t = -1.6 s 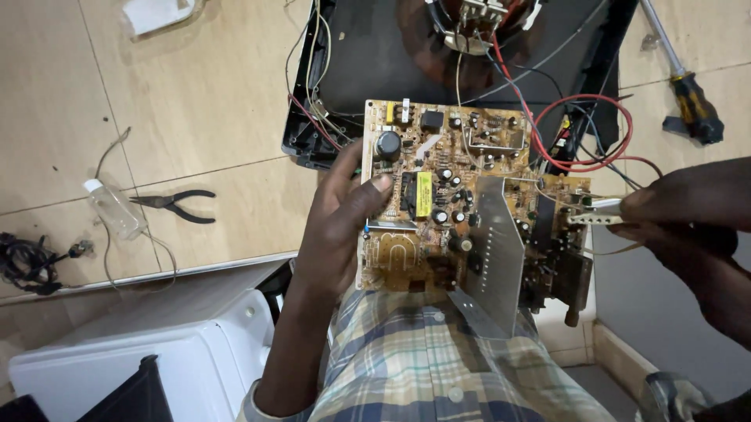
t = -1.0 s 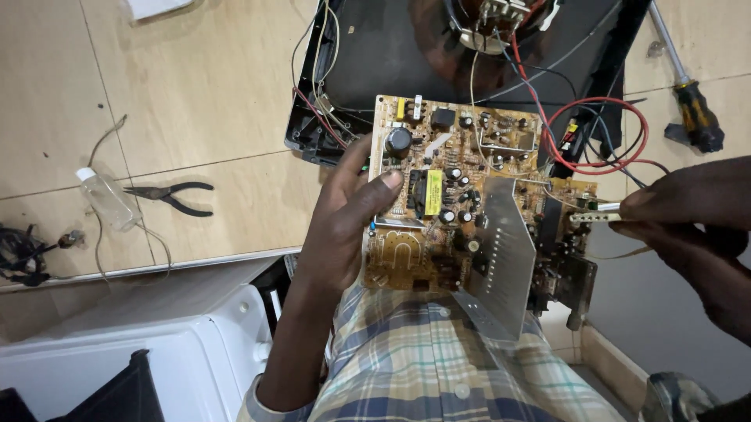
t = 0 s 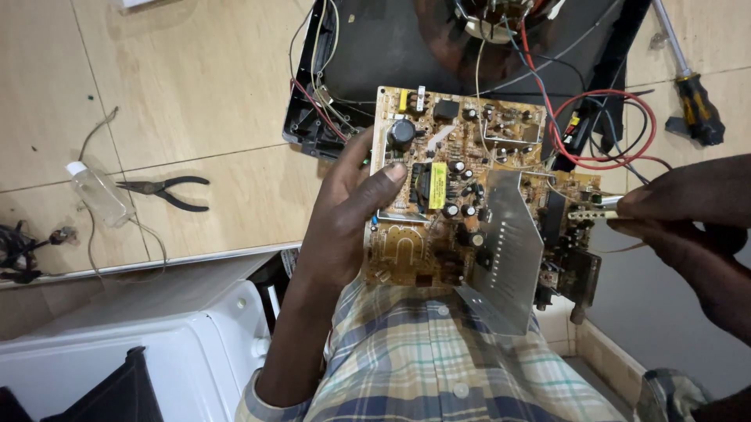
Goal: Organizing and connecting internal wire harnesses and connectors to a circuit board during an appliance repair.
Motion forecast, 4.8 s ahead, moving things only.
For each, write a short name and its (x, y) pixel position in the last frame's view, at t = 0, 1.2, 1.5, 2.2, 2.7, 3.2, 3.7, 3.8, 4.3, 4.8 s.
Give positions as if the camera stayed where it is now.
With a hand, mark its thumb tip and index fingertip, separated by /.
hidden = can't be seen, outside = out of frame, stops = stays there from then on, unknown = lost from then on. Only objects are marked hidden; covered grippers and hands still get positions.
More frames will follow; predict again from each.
brown circuit board with metal heat sink: (478, 199) (475, 199) (474, 201) (446, 209) (445, 213) (440, 216) (432, 220) (431, 224) stops
white multi-pin connector with red and coloured wires: (594, 213) (591, 216) (564, 240) (505, 255) (509, 272) (512, 269) (503, 269) stops
left hand: (397, 168)/(394, 120) (395, 166)/(388, 120) (404, 167)/(392, 119) (423, 201)/(421, 139) (447, 224)/(423, 146) (450, 232)/(429, 151) (438, 236)/(422, 158) (436, 238)/(421, 159) (434, 248)/(416, 158) (430, 243)/(415, 158)
right hand: (664, 243)/(641, 204) (640, 236)/(624, 208) (609, 255)/(572, 217) (527, 257)/(528, 250) (537, 280)/(528, 267) (551, 286)/(531, 262) (533, 292)/(515, 261) (533, 289)/(513, 260) (547, 285)/(519, 255) (538, 282)/(512, 255)

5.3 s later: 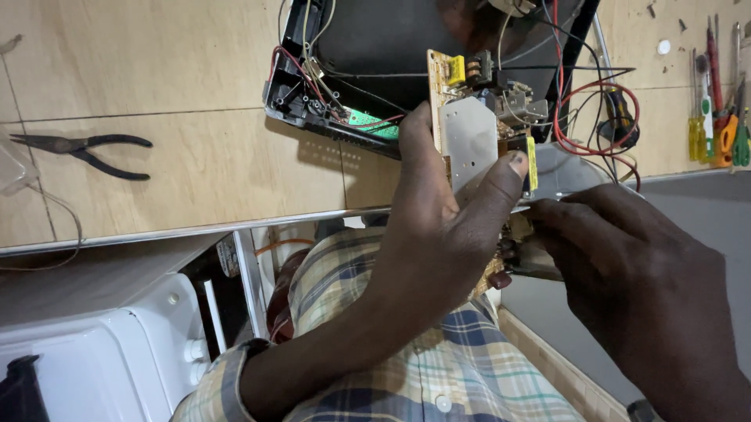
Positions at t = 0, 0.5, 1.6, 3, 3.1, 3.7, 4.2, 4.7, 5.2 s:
brown circuit board with metal heat sink: (492, 157) (487, 152) (492, 159) (503, 162) (501, 159) (471, 177) (474, 175) (472, 181) (462, 187)
white multi-pin connector with red and coloured wires: (520, 224) (511, 223) (493, 219) (522, 196) (521, 193) (453, 212) (457, 211) (448, 223) (439, 222)
left hand: (514, 163)/(476, 102) (507, 155)/(466, 100) (485, 151)/(466, 103) (428, 126)/(405, 100) (447, 171)/(414, 138) (429, 204)/(394, 204) (431, 211)/(430, 201) (431, 212)/(416, 195) (427, 217)/(403, 180)
right hand: (560, 236)/(535, 212) (541, 229)/(525, 218) (507, 242)/(506, 218) (565, 233)/(572, 180) (561, 233)/(570, 176) (513, 243)/(530, 189) (503, 254)/(521, 196) (479, 274)/(497, 199) (731, 150)/(749, 119)

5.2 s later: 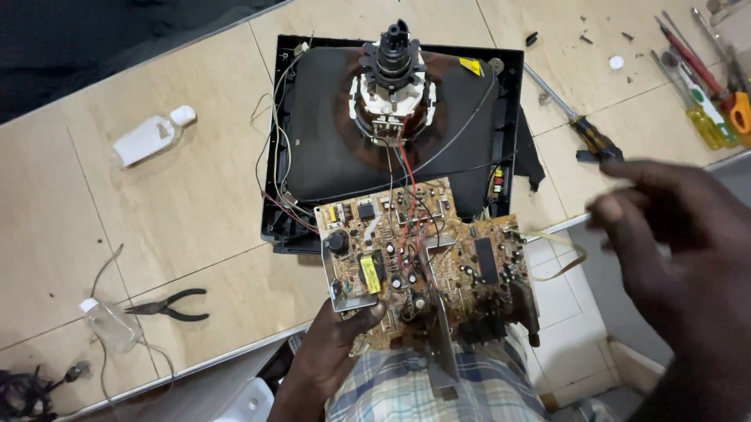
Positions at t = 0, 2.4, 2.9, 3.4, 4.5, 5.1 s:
brown circuit board with metal heat sink: (420, 267) (409, 273) (411, 274) (405, 277) (411, 277) (409, 272)
black cable with small white plug: hidden hidden hidden (621, 258) (491, 303) (448, 305)
left hand: (385, 308)/(375, 271) (331, 328)/(343, 298) (331, 336)/(344, 303) (331, 334)/(350, 303) (376, 361)/(366, 294) (380, 358)/(370, 299)

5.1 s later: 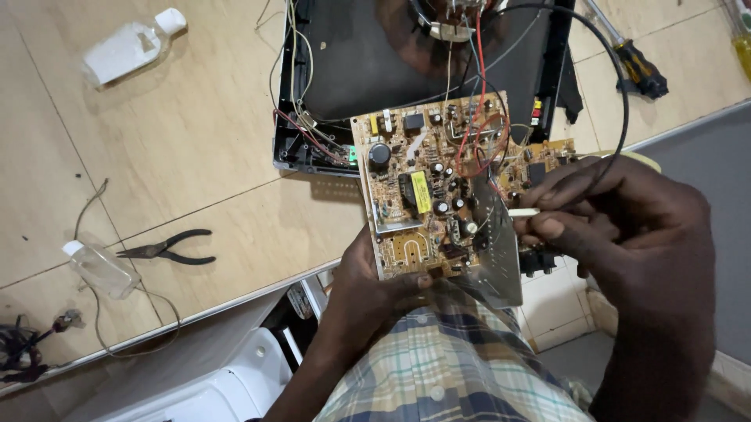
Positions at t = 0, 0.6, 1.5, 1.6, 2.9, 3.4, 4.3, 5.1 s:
brown circuit board with metal heat sink: (460, 190) (460, 194) (463, 193) (464, 193) (464, 197) (454, 205) (468, 200) (424, 201)
black cable with small white plug: (524, 212) (531, 221) (560, 234) (561, 228) (659, 117) (726, 87) hidden hidden
left hand: (435, 278)/(409, 225) (430, 284)/(412, 235) (416, 242)/(409, 225) (414, 236)/(408, 228) (395, 222)/(395, 204) (374, 221)/(385, 229) (375, 217)/(387, 237) (372, 228)/(384, 210)
right hand: (535, 222)/(551, 211) (544, 231)/(561, 220) (575, 237)/(579, 229) (581, 230)/(588, 218) (675, 115)/(665, 104) (738, 95)/(747, 81) outside (231, 34)/outside

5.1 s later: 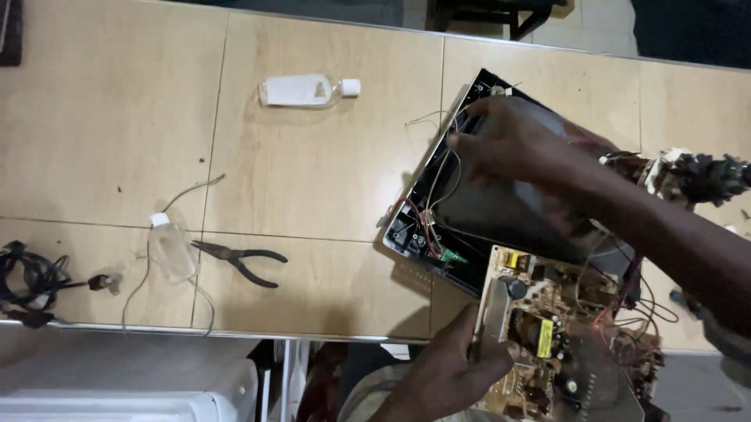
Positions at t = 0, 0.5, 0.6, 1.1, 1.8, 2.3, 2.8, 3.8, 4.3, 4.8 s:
brown circuit board with metal heat sink: (566, 342) (564, 335) (565, 337) (564, 342) (576, 353) (506, 375) (546, 367) stops
grey two-pin connector with thin wires: hidden hidden hidden (375, 240) (516, 167) (628, 216) (605, 294) (615, 294) (577, 287) (565, 283)
left hand: (512, 345)/(507, 326) (517, 343)/(497, 336) (517, 342)/(502, 334) (517, 346)/(495, 344) (512, 359)/(498, 349) (435, 386)/(433, 336) (478, 365)/(452, 313) (480, 364)/(479, 337) (481, 360)/(472, 349) (481, 357)/(471, 336)
right hand: (452, 139)/(469, 112) (420, 182)/(412, 145) (405, 199)/(401, 187) (396, 209)/(371, 209) (530, 187)/(530, 193) (640, 240)/(623, 227) (628, 313)/(618, 273) (634, 299)/(623, 284) (612, 302)/(593, 282) (595, 305)/(580, 278)

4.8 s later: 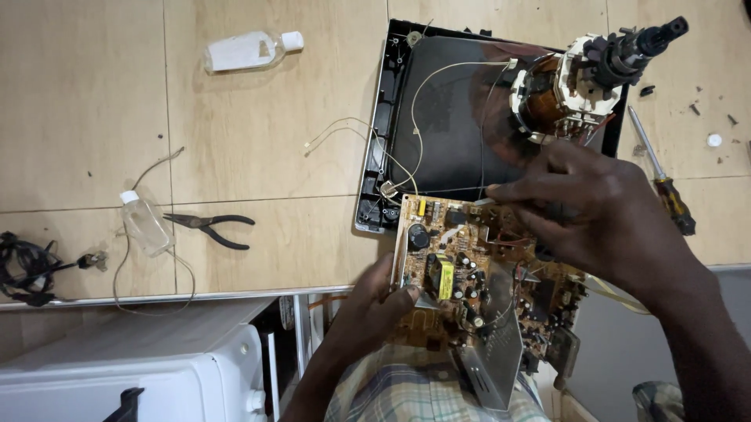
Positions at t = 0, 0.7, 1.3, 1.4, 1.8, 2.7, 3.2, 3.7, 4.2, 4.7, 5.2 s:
brown circuit board with metal heat sink: (483, 288) (485, 287) (482, 284) (481, 285) (482, 284) (479, 284) (475, 283) (469, 282) stops
grey two-pin connector with thin wires: (483, 202) (457, 203) (449, 204) (448, 204) (445, 202) (447, 183) (422, 167) (407, 201) hidden hidden hidden
left hand: (416, 286)/(416, 271) (415, 283)/(424, 271) (411, 283)/(414, 281) (410, 283)/(417, 277) (410, 282)/(417, 276) (407, 273)/(417, 263) (404, 271)/(415, 263) (400, 269)/(412, 268) (393, 267)/(412, 259) (397, 272)/(415, 264) (400, 270)/(413, 260)
right hand: (515, 220)/(495, 193) (479, 217)/(462, 206) (480, 219)/(459, 207) (481, 220)/(458, 207) (479, 221)/(452, 200) (478, 194)/(461, 169) (446, 173)/(426, 152) (447, 219)/(417, 210) (456, 217)/(417, 206) (454, 217)/(423, 214) (433, 242)/(418, 218)

